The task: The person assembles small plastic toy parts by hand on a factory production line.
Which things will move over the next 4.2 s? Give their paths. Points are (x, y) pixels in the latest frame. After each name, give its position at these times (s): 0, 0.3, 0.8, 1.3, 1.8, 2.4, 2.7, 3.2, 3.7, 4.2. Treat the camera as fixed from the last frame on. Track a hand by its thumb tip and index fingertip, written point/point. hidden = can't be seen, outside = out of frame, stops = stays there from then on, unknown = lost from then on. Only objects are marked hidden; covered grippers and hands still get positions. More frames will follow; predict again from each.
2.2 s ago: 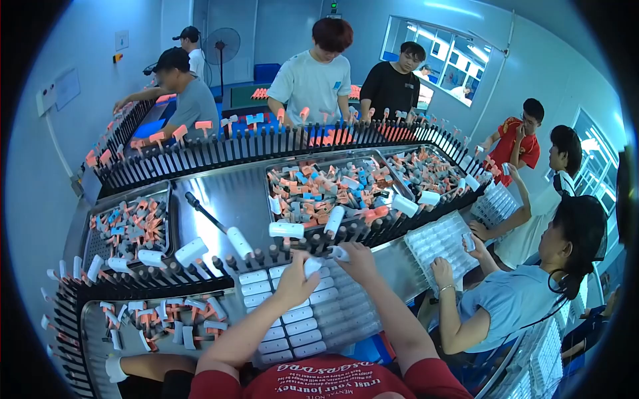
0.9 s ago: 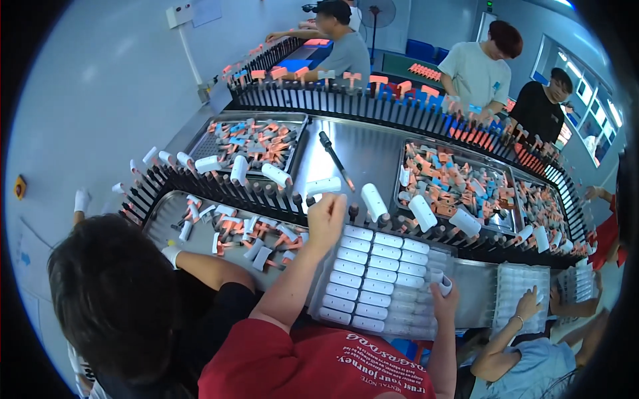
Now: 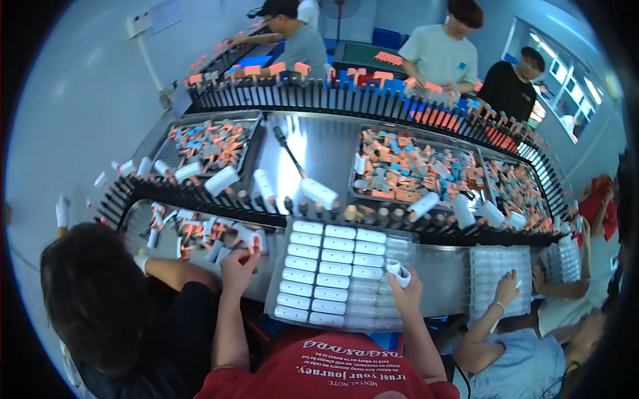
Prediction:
bunch of white plastic shells: (398, 271) (388, 273) (359, 275) (402, 219) (352, 201) (340, 244) (351, 275) (348, 271) (309, 272) (346, 253)
white plastic shell: hidden hidden hidden hidden hidden hidden (310, 213) (271, 210) hidden hidden
left hand: (256, 255)/(253, 257) (303, 220)/(300, 210) (233, 236)/(229, 230) (173, 262)/(170, 267) (320, 284)/(316, 275) (330, 285)/(329, 274) (317, 220)/(301, 214) (277, 220)/(268, 210) (232, 254)/(201, 238) (257, 281)/(245, 268)
right hand: (389, 277)/(399, 268) (379, 278)/(388, 270) (350, 281)/(358, 272) (398, 216)/(398, 216) (350, 208)/(360, 198) (327, 249)/(336, 234) (341, 279)/(349, 270) (342, 277)/(346, 264) (316, 280)/(311, 268) (339, 259)/(345, 247)

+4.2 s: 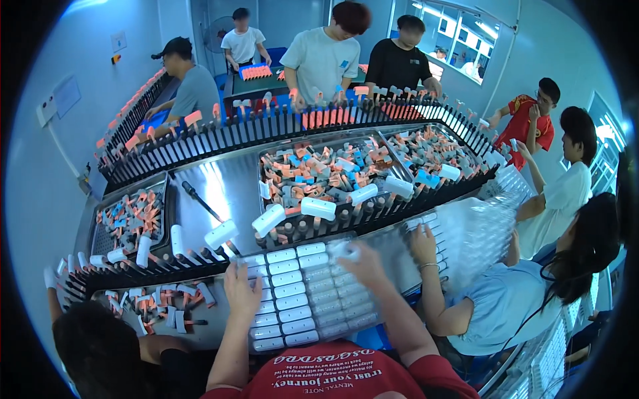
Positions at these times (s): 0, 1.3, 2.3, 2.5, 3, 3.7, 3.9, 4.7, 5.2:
bunch of white plastic shells: (347, 253) (337, 204) (342, 259) (370, 236) (319, 200) (226, 243) (225, 253) (367, 193) (328, 215)
left hand: (258, 280)/(246, 267) (318, 266)/(312, 255) (343, 218)/(332, 198) (321, 225)/(309, 204) (293, 272)/(285, 261) (230, 251)/(217, 240) (245, 262)/(237, 257) (305, 279)/(300, 262) (300, 292)/(296, 286)
right hand: (340, 259)/(346, 247) (335, 213)/(342, 198) (335, 266)/(343, 251) (364, 243)/(370, 239) (313, 209)/(327, 194) (237, 248)/(232, 235) (230, 263)/(223, 243) (363, 196)/(375, 196) (330, 224)/(337, 207)

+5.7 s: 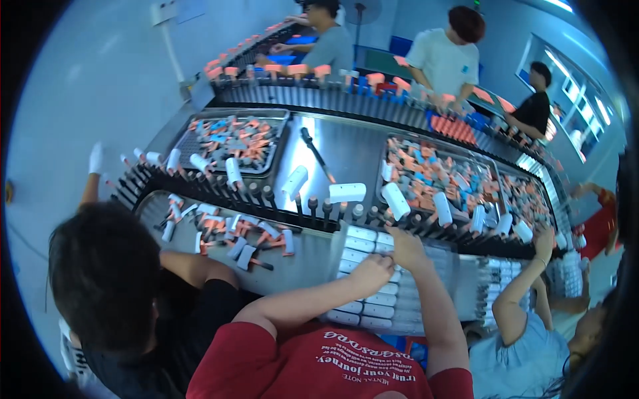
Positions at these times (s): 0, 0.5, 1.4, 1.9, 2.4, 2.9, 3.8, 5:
bunch of white plastic shells: (428, 226) (415, 242) (444, 259) (515, 247) (382, 255) (383, 256) (382, 248) (392, 253)
white plastic shell: hidden hidden hidden hidden (512, 220) (488, 220) (412, 267) (420, 281)
left hand: (382, 276)/(383, 271) (383, 277)/(385, 267) (382, 276)/(387, 263) (383, 278)/(386, 263) (387, 265)/(384, 252) (387, 266)/(383, 253) (386, 250)/(388, 239) (397, 257)/(396, 247)
right hand: (386, 255)/(390, 233) (409, 253)/(417, 234) (441, 258)/(441, 255) (513, 243)/(515, 243) (514, 227)/(519, 220) (483, 225)/(494, 219) (406, 271)/(417, 263) (411, 286)/(420, 272)

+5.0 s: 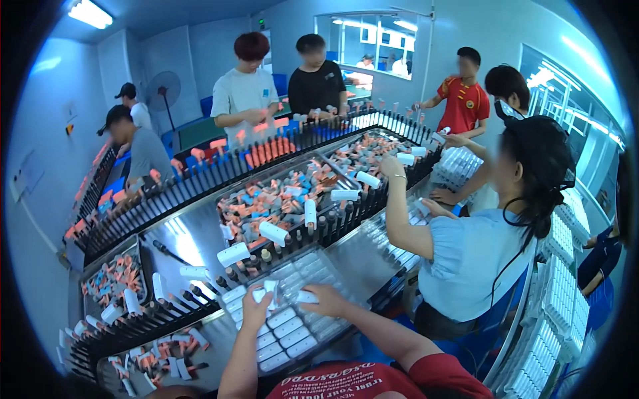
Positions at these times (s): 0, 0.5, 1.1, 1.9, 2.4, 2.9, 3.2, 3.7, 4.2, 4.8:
bunch of white plastic shells: (266, 293) (273, 292) (271, 294) (291, 303) hidden hidden hidden hidden hidden hidden
white plastic shell: (308, 296) (313, 288) (313, 281) (303, 293) (306, 294) (306, 303) stops
left hand: (271, 293)/(267, 286) (279, 294)/(275, 286) (277, 296)/(274, 287) (298, 311)/(287, 278) (243, 216)/(238, 197) (263, 250)/(277, 225) (265, 244)/(272, 227) (262, 210)/(255, 211) (235, 229)/(237, 226) (262, 210)/(268, 205)
right hand: (302, 306)/(303, 290) (306, 298)/(310, 284) (306, 289)/(309, 286) (297, 303)/(299, 288) (298, 302)/(301, 289) (299, 310)/(301, 297) stops

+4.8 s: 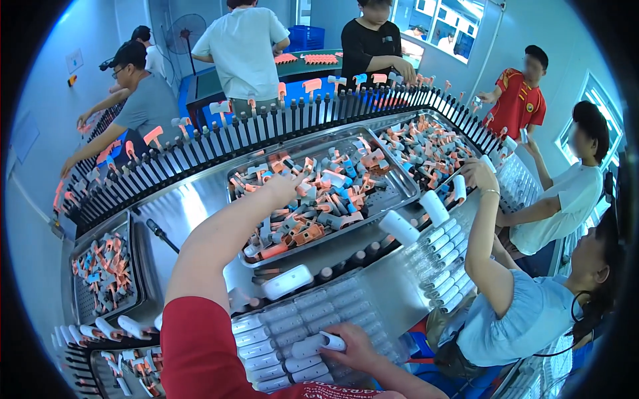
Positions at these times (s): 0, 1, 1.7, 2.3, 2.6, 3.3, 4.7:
white plastic shell: (332, 342) (330, 347) (327, 341) (330, 333) (347, 322) (313, 340) (315, 338)
orange T-shaped plastic holder: hidden hidden hidden (239, 230) (271, 289) (307, 355) (149, 325)
left hand: (287, 198)/(296, 191) (309, 197)/(319, 181) (273, 183)/(275, 177) (236, 195)/(231, 205) (236, 286)/(238, 282) (296, 375)/(297, 363) (150, 333)/(153, 333)
right hand: (322, 351)/(327, 333) (322, 354)/(325, 338) (323, 352)/(321, 332) (323, 344)/(325, 323) (330, 334)/(332, 318) (306, 342)/(303, 350) (310, 338)/(304, 326)

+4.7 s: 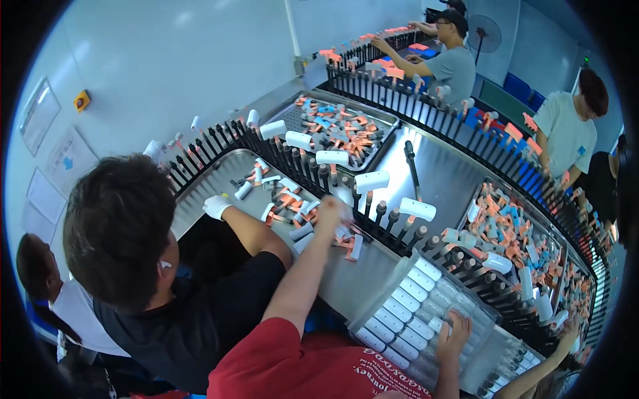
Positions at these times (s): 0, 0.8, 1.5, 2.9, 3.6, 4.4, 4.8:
white plastic shell: (445, 327) (431, 321) (423, 317) (429, 321) (430, 320) (479, 324) (457, 231)
orange T-shaped plastic holder: (341, 199) (208, 185) (217, 185) hidden hidden hidden hidden
white plastic shell: hidden hidden hidden hidden hidden (372, 178) (390, 222)
left hand: (335, 204)/(335, 206) (205, 189)/(208, 188) (209, 189)/(213, 190) (402, 321)/(412, 314) (403, 207)/(408, 193) (362, 197)/(364, 173) (399, 334)/(407, 329)
right hand: (444, 324)/(450, 314) (428, 322)/(438, 314) (419, 317)/(430, 310) (426, 332)/(436, 315) (427, 327)/(437, 314) (465, 320)/(480, 314) (453, 239)/(465, 227)

